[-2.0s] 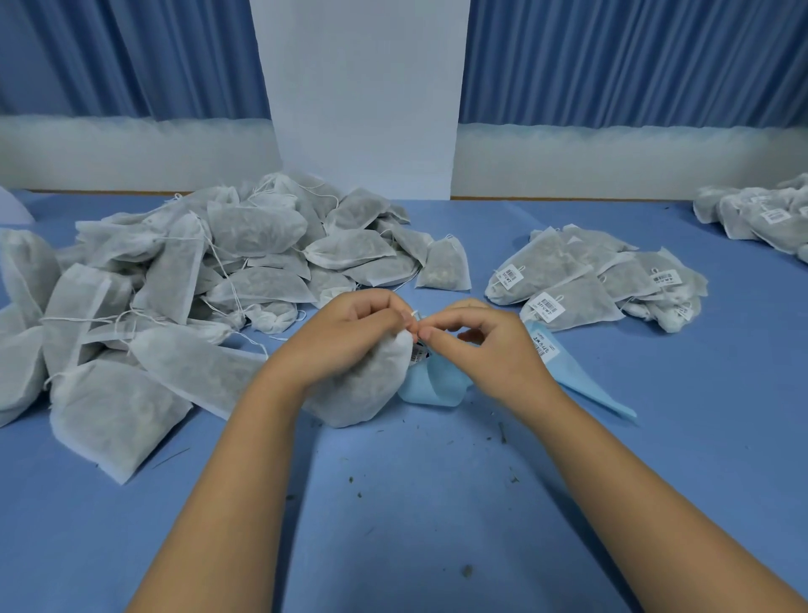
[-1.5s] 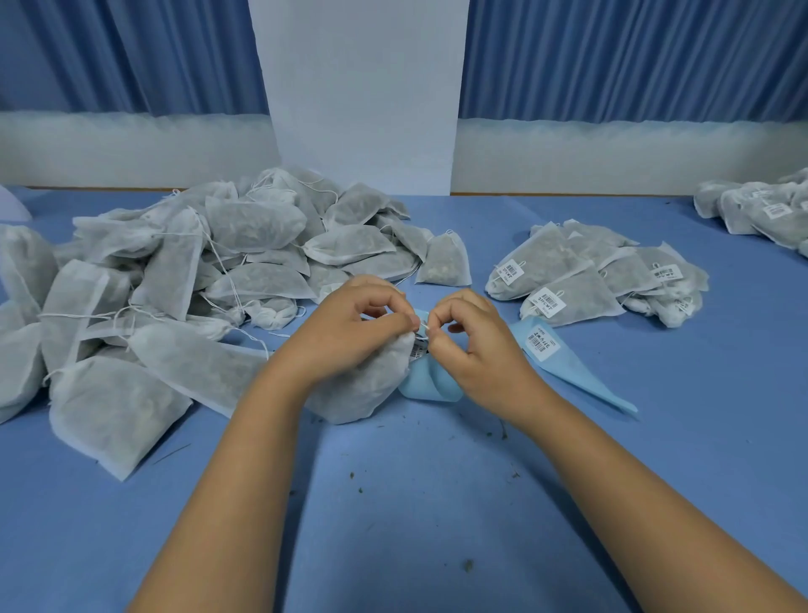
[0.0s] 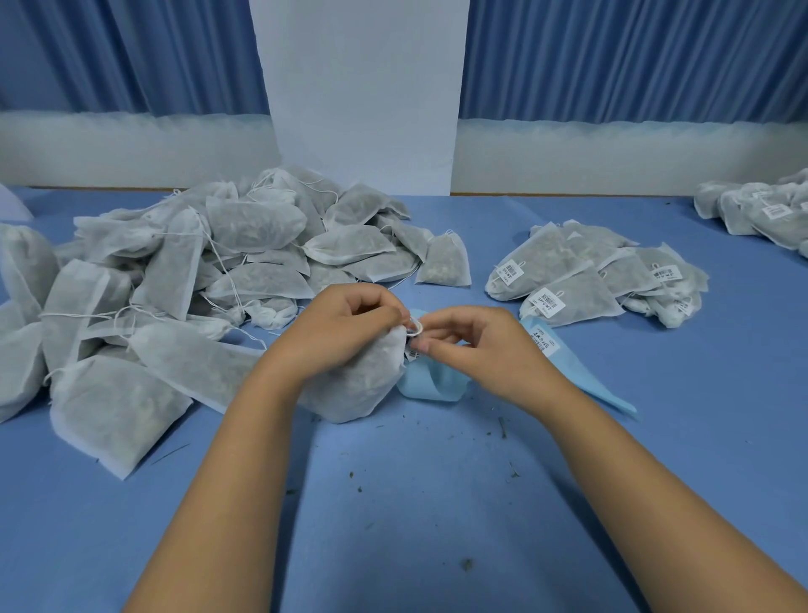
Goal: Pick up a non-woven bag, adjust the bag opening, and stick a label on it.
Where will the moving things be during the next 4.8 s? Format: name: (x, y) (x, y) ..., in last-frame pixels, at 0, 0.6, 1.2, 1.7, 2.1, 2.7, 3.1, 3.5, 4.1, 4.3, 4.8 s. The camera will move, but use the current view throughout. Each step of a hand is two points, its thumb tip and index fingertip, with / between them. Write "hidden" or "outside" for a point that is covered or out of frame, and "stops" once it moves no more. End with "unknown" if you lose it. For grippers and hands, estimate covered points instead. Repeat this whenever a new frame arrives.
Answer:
white non-woven drawstring bag: (359, 382) (357, 382) (359, 387) (360, 385) (361, 386) (360, 387) (358, 400) (361, 403) (355, 405) stops
left hand: (402, 315)/(412, 329) (403, 314)/(413, 327) (408, 321)/(409, 337) (406, 317)/(416, 330) (404, 319)/(413, 335) (410, 312)/(421, 328) (430, 340)/(428, 339) (423, 330)/(422, 344) (418, 327)/(415, 337) (415, 332)/(415, 342) (413, 329)/(415, 332)
right hand: (419, 347)/(408, 328) (441, 324)/(428, 322) (415, 333)/(411, 338) (417, 334)/(412, 332) (429, 335)/(419, 328) (417, 326)/(414, 320) (426, 315)/(424, 319) (455, 298)/(451, 306) (461, 287)/(456, 296) (461, 289)/(457, 299) (470, 283)/(461, 290)

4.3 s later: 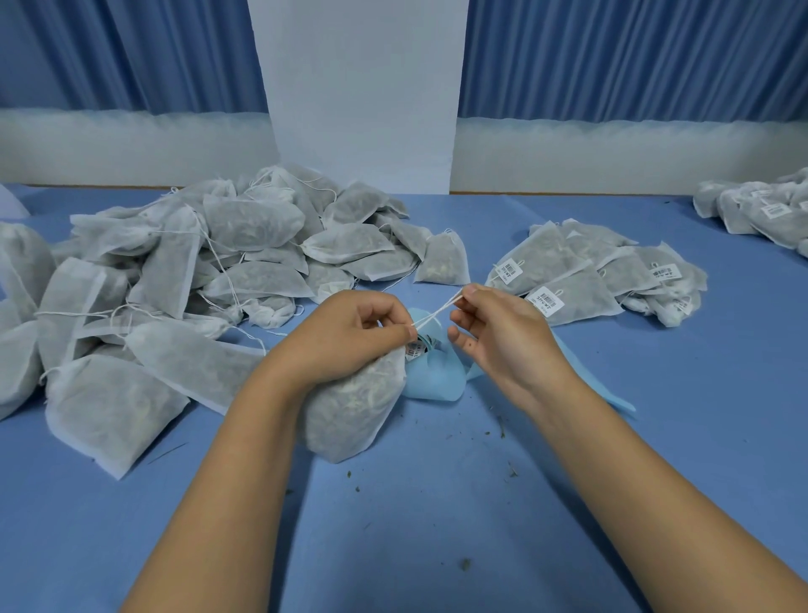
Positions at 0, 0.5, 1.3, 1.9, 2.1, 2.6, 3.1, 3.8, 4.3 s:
white non-woven drawstring bag: (355, 404) (349, 404) (378, 346) (366, 335) (343, 344) (353, 337) (325, 303) (361, 367) (349, 338)
barcode label roll with blue backing strip: (434, 367) (434, 367) (434, 367) (434, 367) (420, 359) (419, 354) (405, 355) (424, 366) (417, 370)
left hand: (414, 331)/(413, 341) (412, 328)/(413, 331) (385, 257)/(358, 290) (374, 297)/(369, 311) (356, 306)/(356, 316) (367, 318)/(377, 317) (327, 279)/(329, 288) (380, 333)/(398, 322) (361, 321)/(379, 318)
right hand: (460, 288)/(456, 297) (468, 282)/(460, 289) (388, 334)/(387, 338) (444, 311)/(443, 306) (431, 335)/(437, 330) (417, 354)/(430, 329) (419, 343)/(436, 381) (430, 322)/(418, 327) (416, 348)/(419, 316)

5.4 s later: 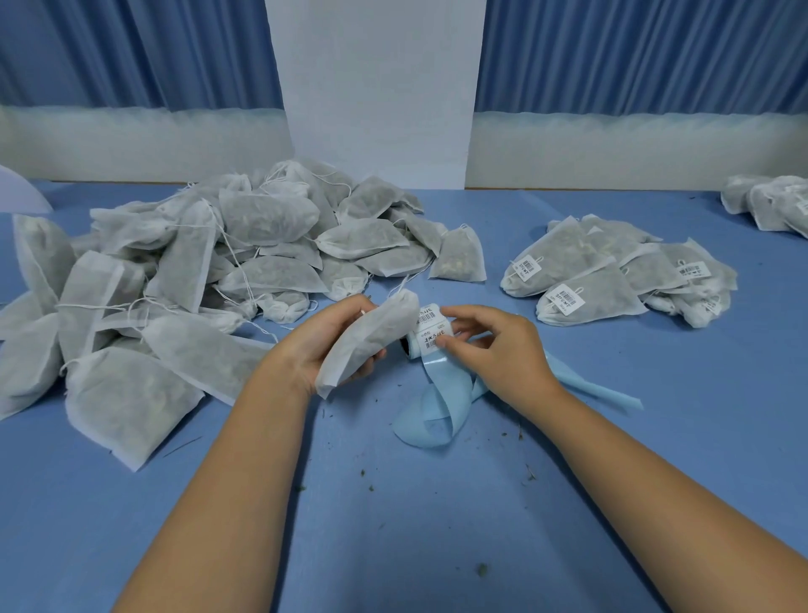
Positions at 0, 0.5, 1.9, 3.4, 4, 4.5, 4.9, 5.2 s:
white non-woven drawstring bag: (367, 339) (368, 339) (410, 370) (522, 224) (484, 240) stops
barcode label roll with blue backing strip: (442, 368) (441, 368) (468, 398) (461, 340) (422, 336) (379, 348) (370, 340) (363, 340)
left hand: (380, 320)/(376, 329) (382, 321)/(376, 332) (432, 350)/(437, 323) (396, 306)/(402, 305) (364, 282)/(369, 276) (380, 257)/(376, 255) (356, 262)/(349, 244) (358, 256)/(351, 235)
right hand: (437, 340)/(438, 309) (436, 338)/(437, 321) (433, 311)/(432, 317) (520, 264)/(537, 230) (432, 360)/(425, 363) (405, 393)/(398, 387) (454, 356)/(475, 346) (398, 382)/(378, 410)

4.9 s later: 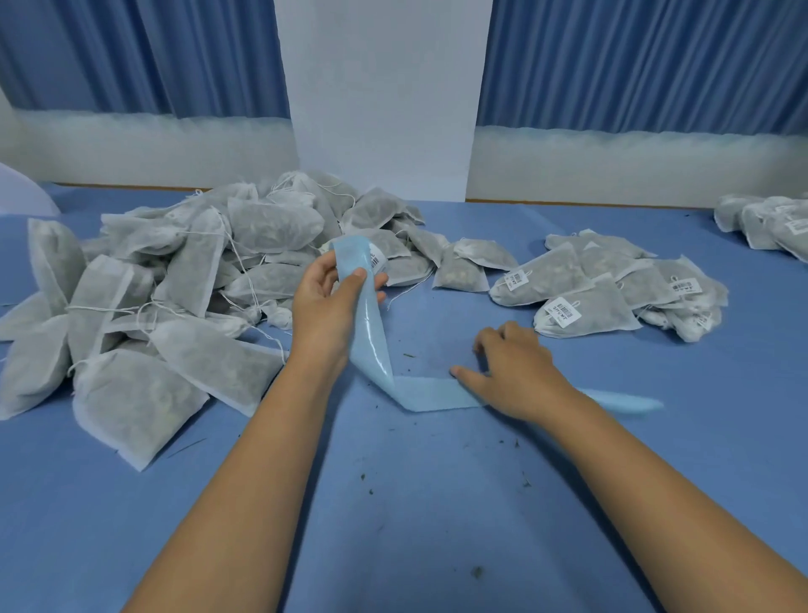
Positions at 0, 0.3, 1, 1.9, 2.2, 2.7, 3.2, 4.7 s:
barcode label roll with blue backing strip: (372, 348) (365, 348) (387, 360) (382, 359) (386, 356) (422, 347) (430, 352) (417, 384)
white non-woven drawstring bag: (380, 241) (380, 241) (380, 241) (380, 241) (380, 241) (380, 241) (380, 241) (349, 262)
left hand: (361, 272)/(353, 254) (362, 265)/(356, 246) (401, 288)/(399, 265) (410, 296)/(409, 275) (419, 314)/(400, 283) (443, 346)/(416, 313) (421, 340)/(409, 299) (339, 237)/(369, 265)
right hand: (453, 365)/(474, 355) (399, 389)/(379, 415) (391, 398)/(392, 414) (386, 449)/(395, 445) (430, 310)/(432, 333) (428, 320)/(426, 312) (441, 324)/(434, 331) (394, 291)/(383, 271)

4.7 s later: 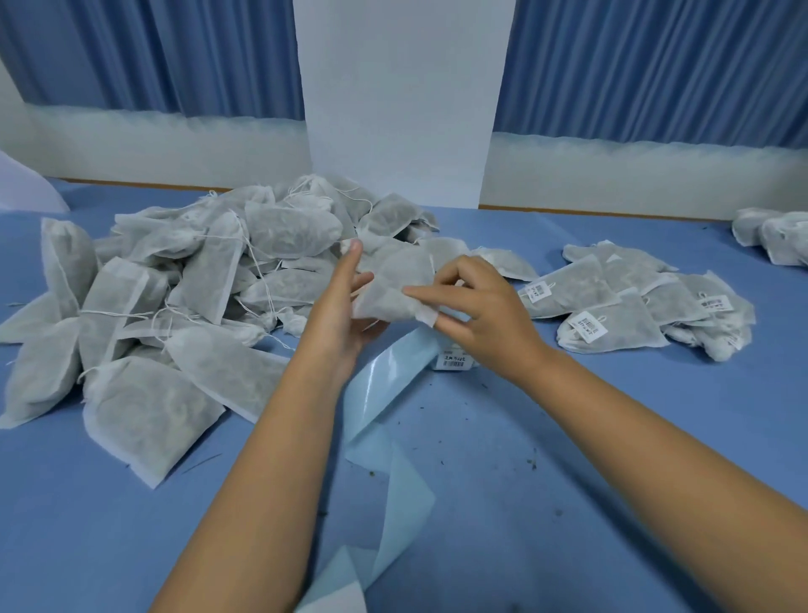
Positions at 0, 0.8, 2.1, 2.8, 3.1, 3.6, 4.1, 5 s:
white non-woven drawstring bag: (404, 281) (425, 372) (418, 383) (412, 405) (415, 410) (417, 418) (405, 419) (411, 415)
left hand: (364, 245)/(392, 274) (446, 322)/(455, 341) (455, 294)/(470, 283) (455, 318)/(478, 331) (460, 325)/(476, 340) (466, 326)/(469, 334) (451, 326)/(449, 337) (456, 326)/(465, 335)
right hand: (420, 302)/(409, 281) (472, 329)/(462, 322) (462, 338)/(459, 345) (475, 318)/(478, 295) (462, 331)/(458, 338) (461, 340)/(479, 332) (467, 335)/(456, 333) (482, 322)/(472, 302)

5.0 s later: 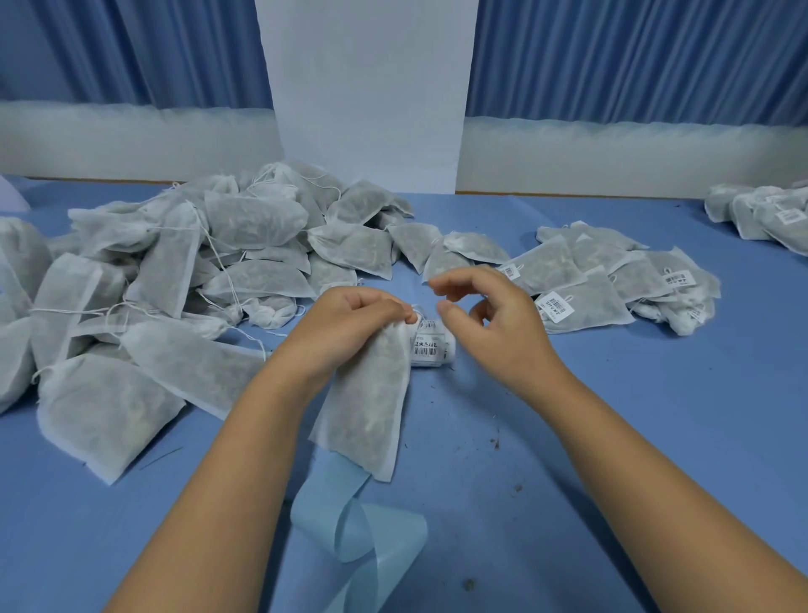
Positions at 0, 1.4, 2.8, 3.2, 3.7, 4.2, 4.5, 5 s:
white non-woven drawstring bag: (367, 399) (357, 408) (357, 412) (358, 407) (367, 399) (382, 340) (392, 340) (337, 314)
left hand: (413, 309)/(421, 318) (405, 316)/(405, 333) (426, 321)/(417, 340) (421, 321)/(423, 338) (413, 320)/(408, 334) (365, 262)/(369, 270) (384, 256)/(379, 276) (347, 273)/(356, 285)
right hand: (440, 305)/(429, 285) (415, 335)/(417, 326) (438, 299)/(435, 305) (457, 287)/(456, 296) (472, 267)/(468, 275) (396, 324)/(396, 326) (397, 325)/(395, 328) (439, 316)/(442, 321)

